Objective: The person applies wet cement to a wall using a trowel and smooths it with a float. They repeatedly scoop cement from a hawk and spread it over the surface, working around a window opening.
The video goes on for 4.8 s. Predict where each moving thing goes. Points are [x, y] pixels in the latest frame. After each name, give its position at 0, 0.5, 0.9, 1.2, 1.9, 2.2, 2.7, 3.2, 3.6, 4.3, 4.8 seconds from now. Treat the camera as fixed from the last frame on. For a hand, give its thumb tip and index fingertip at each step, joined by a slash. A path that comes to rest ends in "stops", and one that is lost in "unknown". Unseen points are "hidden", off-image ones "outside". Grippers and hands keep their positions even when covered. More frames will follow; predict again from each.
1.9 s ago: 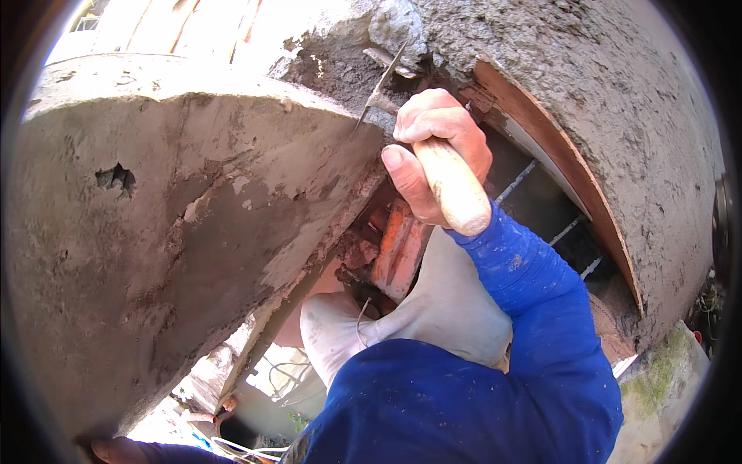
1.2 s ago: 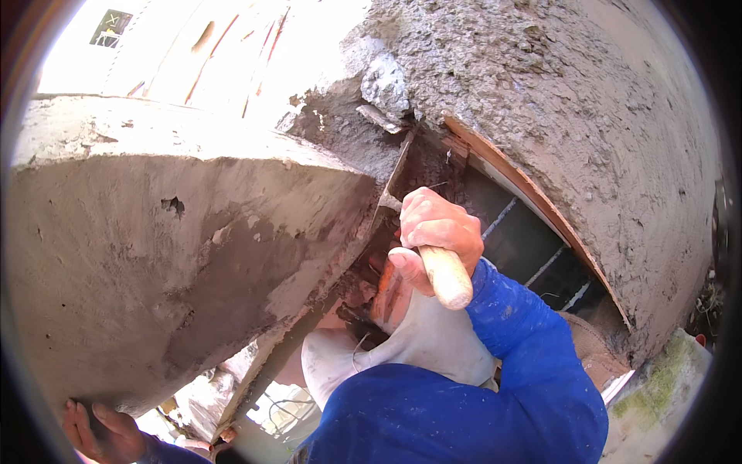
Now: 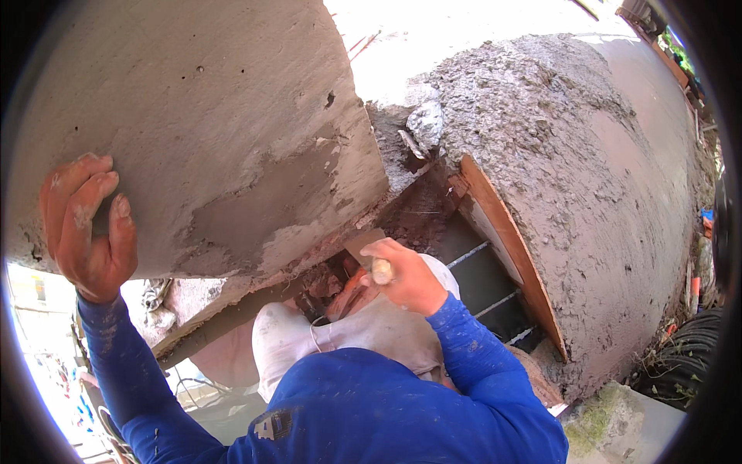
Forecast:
pointed steel trowel with wooden handle: [370, 252] [446, 221] [430, 217] [441, 202] [410, 206] [399, 219] [324, 268] [353, 259] [350, 269] [461, 288] [450, 322]
left hand: [109, 193]/[107, 177] [113, 177]/[114, 166] [114, 177]/[112, 168] [113, 177]/[113, 170] [119, 181]/[112, 171] [137, 191]/[129, 176] [115, 265]/[101, 253] [96, 290]/[87, 278] [93, 292]/[88, 278] [135, 303]/[134, 298] [320, 320]/[321, 318]
right hand: [366, 281]/[367, 257] [450, 267]/[460, 251] [443, 258]/[447, 248] [457, 229]/[462, 224] [429, 225]/[436, 217] [409, 246]/[416, 234] [311, 311]/[325, 294] [337, 280]/[368, 266] [358, 317]/[361, 290] [375, 358]/[399, 331] [392, 371]/[402, 362]

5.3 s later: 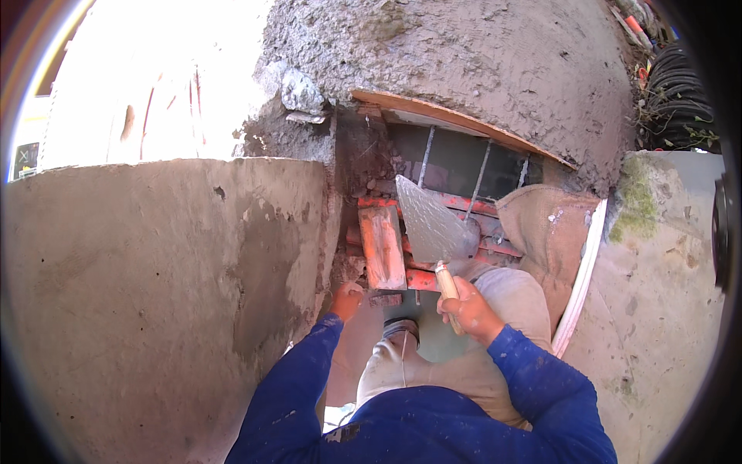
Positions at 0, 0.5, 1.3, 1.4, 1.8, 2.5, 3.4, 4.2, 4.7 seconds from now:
pointed steel trowel with wooden handle: [437, 235] [424, 250] [421, 224] [423, 215] [412, 205] [433, 225] [416, 247] [372, 304] [367, 309]
left hand: [360, 293]/[360, 291] [377, 324]/[376, 323] [304, 277]/[301, 263] [299, 269]/[296, 257] [294, 263]/[291, 255] [306, 270]/[307, 258] [363, 361]/[361, 358] [397, 372]/[397, 366] [393, 370]/[393, 365]
right hand: [441, 304]/[440, 291] [433, 313]/[434, 303] [441, 286]/[435, 275] [443, 279]/[437, 268] [436, 271]/[433, 258] [440, 293]/[443, 283] [442, 308]/[443, 299] [393, 303]/[395, 302] [387, 305]/[388, 305]

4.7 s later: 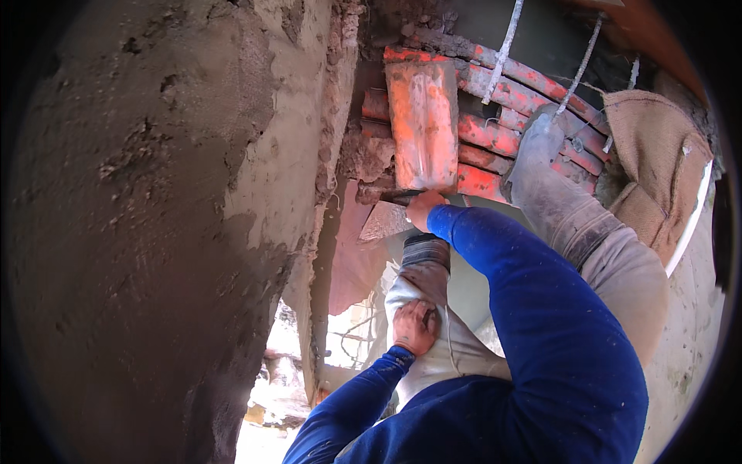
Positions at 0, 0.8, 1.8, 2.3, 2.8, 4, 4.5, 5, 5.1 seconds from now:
pointed steel trowel with wooden handle: [390, 219] [387, 220] [435, 179] hidden hidden [388, 236] [395, 221] [388, 226] [392, 228]
left hand: [433, 316]/[432, 307] [435, 315]/[433, 305] [443, 309]/[443, 301] [453, 298]/[451, 291] [456, 296]/[454, 291] [437, 315]/[434, 309] stops
right hand: [419, 214]/[420, 213] [411, 220]/[410, 219] [512, 179]/[496, 166] unknown

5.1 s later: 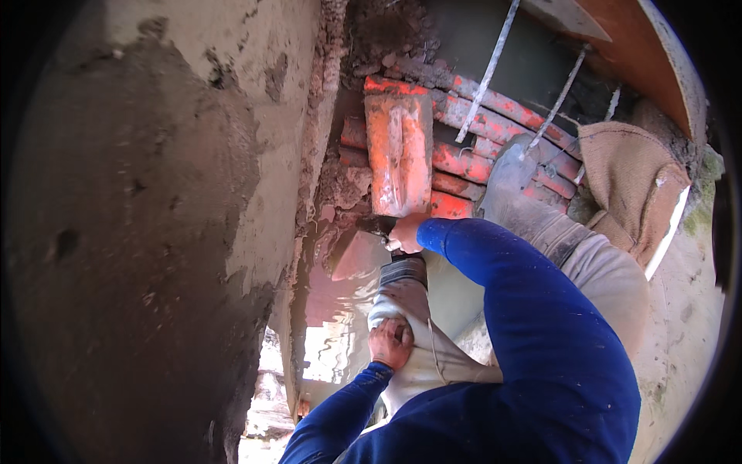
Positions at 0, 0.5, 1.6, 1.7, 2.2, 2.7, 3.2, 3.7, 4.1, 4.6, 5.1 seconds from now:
pointed steel trowel with wooden handle: [366, 251] [473, 143] [514, 53] [516, 110] [561, 110] [641, 175] [633, 179] [658, 105] [616, 62] [592, 125] [581, 154]
orange rectangular plastering float: [400, 153] [400, 153] [400, 153] [400, 153] [400, 153] [400, 153] [389, 158] [412, 199] [660, 409] [671, 195] [619, 122]
left hand: [408, 332]/[404, 325] [428, 321]/[422, 315] [410, 324]/[408, 319] [408, 322]/[405, 317] [403, 307]/[399, 296] [364, 335]/[353, 313] [397, 184]/[386, 175] [399, 193]/[392, 186] [537, 271]/[529, 321] [483, 123]/[547, 139] outside/[507, 10]
right hand: [407, 247]/[403, 243] [570, 158]/[549, 139] [590, 157]/[584, 121] [581, 189]/[577, 160] [557, 250]/[559, 223] [572, 323]/[578, 286] [606, 317]/[603, 279] [629, 283]/[633, 232] [625, 229]/[631, 171] [598, 273]/[610, 218] [586, 292]/[599, 243]

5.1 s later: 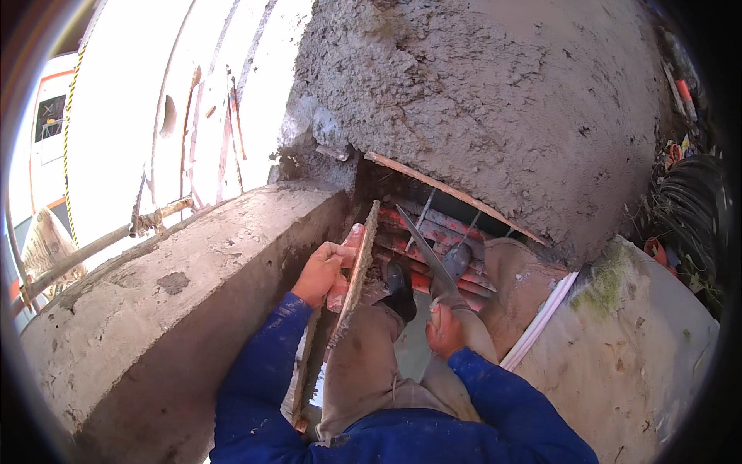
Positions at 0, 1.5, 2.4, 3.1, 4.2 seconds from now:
pointed steel trowel with wooden handle: [434, 266] [380, 302] [498, 154] [429, 82] [406, 84]
orange rectangular plastering float: [351, 273] [336, 212] [373, 253] [365, 275] [365, 268]
left hand: [342, 257]/[348, 256] [342, 238]/[350, 224] [365, 254]/[368, 230] [357, 292]/[358, 265] [357, 282]/[353, 257]
right hand: [428, 323]/[438, 304] [418, 344]/[422, 329] [491, 219]/[498, 214] [413, 112]/[422, 114] [401, 87]/[402, 87]

